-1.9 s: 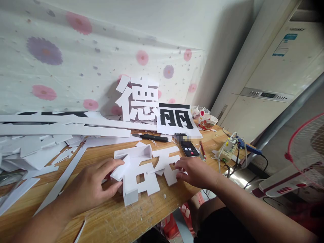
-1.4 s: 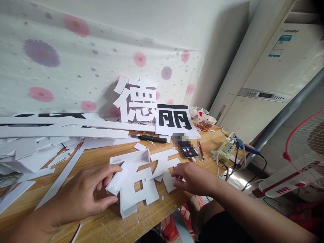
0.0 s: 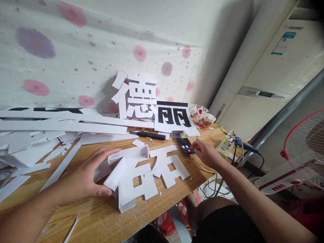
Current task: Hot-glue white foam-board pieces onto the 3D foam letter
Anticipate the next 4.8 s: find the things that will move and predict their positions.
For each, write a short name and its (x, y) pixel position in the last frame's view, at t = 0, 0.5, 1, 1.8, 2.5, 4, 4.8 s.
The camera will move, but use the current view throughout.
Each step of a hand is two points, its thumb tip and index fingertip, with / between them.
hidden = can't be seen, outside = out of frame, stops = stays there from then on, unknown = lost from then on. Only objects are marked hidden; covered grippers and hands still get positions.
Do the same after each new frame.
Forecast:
right hand: (196, 150)/(192, 149) (198, 148)/(193, 146) (197, 148)/(192, 147) (191, 147)/(185, 144) (194, 151)/(185, 146) (194, 148)/(188, 143) (199, 148)/(195, 147)

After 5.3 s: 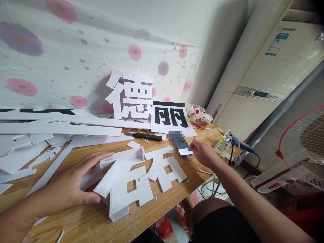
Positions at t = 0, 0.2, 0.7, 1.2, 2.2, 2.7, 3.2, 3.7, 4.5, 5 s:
partly assembled white 3D foam letter: (142, 176) (142, 176) (142, 176) (142, 176) (142, 176) (142, 176) (142, 176) (142, 176) (145, 179) (145, 202)
white foam-board strip: (91, 178) (91, 178) (91, 178) (91, 178) (87, 182) (106, 183) (161, 169) (159, 175) (149, 180) (148, 200)
left hand: (99, 191)/(111, 156) (102, 192)/(110, 154) (102, 189)/(110, 154) (101, 188)/(111, 155) (93, 187)/(100, 170) (108, 195)/(99, 180) (110, 173)/(110, 159) (104, 200)/(117, 173) (100, 179)/(104, 183) (98, 181)/(104, 188)
right hand: (195, 149)/(191, 150) (195, 150)/(190, 150) (196, 150)/(190, 146) (194, 150)/(189, 148) (161, 180)/(157, 175) (135, 195)/(131, 155) (170, 165)/(171, 160) (168, 170)/(167, 171) (163, 173)/(159, 174) (163, 180)/(159, 184)

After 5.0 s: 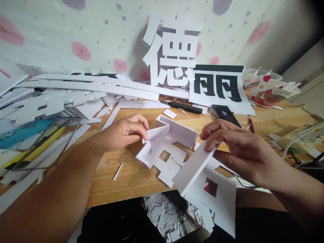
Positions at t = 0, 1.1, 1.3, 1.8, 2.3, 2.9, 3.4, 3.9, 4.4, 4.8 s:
white foam-board strip: (195, 167) (158, 138) (159, 136) (158, 138) (159, 137) (155, 133) (156, 133) (157, 133) (157, 132) (157, 136)
black utility knife: (184, 107) (184, 107) (184, 107) (184, 107) (184, 107) (184, 107) (184, 107) (184, 107) (181, 103) (230, 89)
left hand: (140, 136)/(145, 143) (150, 155)/(147, 157) (151, 154)/(147, 158) (151, 153)/(147, 160) (154, 152)/(145, 159) (149, 148)/(141, 152) unknown
right hand: (213, 153)/(210, 156) (172, 132)/(168, 135) (172, 132)/(167, 136) (172, 133)/(165, 137) (171, 134)/(166, 137) (280, 128)/(263, 127) (306, 133)/(293, 131) outside (185, 113)/(178, 104) (254, 89)/(227, 84)

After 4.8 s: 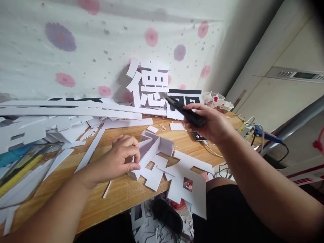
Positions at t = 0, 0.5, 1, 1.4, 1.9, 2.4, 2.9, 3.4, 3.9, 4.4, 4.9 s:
white foam-board strip: (144, 148) (145, 148) (145, 148) (146, 148) (144, 148) (145, 148) (144, 150) (145, 148) (138, 137) (123, 125) (67, 202)
black utility knife: (185, 111) (236, 118) (217, 128) (172, 144) (164, 148) (165, 148) (167, 145) (182, 131) (198, 117) (163, 136) (96, 218)
left hand: (141, 164)/(134, 166) (142, 167)/(140, 168) (143, 169)/(141, 169) (142, 170)/(142, 169) (142, 168)/(139, 170) (142, 168)/(140, 171) (142, 168)/(141, 170) (139, 166)/(137, 169) (116, 138)/(118, 138) (98, 127)/(100, 125) (30, 226)/(38, 224)
right hand: (196, 111)/(184, 108) (226, 128)/(232, 111) (219, 126)/(217, 124) (167, 150)/(172, 150) (160, 156)/(160, 148) (159, 156)/(161, 149) (159, 154)/(162, 150) unknown

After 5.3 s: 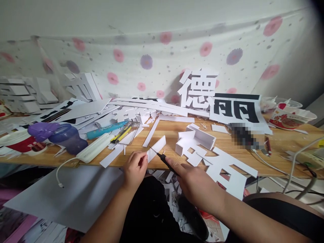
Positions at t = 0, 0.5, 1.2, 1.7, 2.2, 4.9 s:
white foam-board strip: (156, 148) (157, 148) (158, 147) (158, 147) (158, 147) (172, 143)
black utility knife: (166, 160) (166, 161) (164, 160) (163, 160) (164, 161) (163, 134)
right hand: (184, 178)/(167, 158) (183, 178)/(167, 158) (182, 180)/(165, 159) (182, 179)/(165, 159) (181, 180)/(164, 160) outside

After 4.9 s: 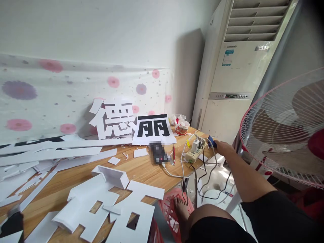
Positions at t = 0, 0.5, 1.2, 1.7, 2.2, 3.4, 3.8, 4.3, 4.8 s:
blue hot glue gun: (213, 143) (222, 130) (134, 169) (131, 171) (140, 170) (128, 178) (126, 179) (123, 182) (125, 183)
small white foam-board piece: hidden hidden (94, 215) (97, 218) (80, 175) (81, 185) (80, 185) (77, 183) (74, 175)
right hand: (214, 145)/(215, 142) (218, 137)/(218, 136) (115, 191)/(121, 181) (111, 197)/(117, 187) (125, 189)/(127, 184) (113, 194)/(119, 198) (111, 194)/(116, 198) (109, 197)/(112, 200) (109, 197)/(114, 198)

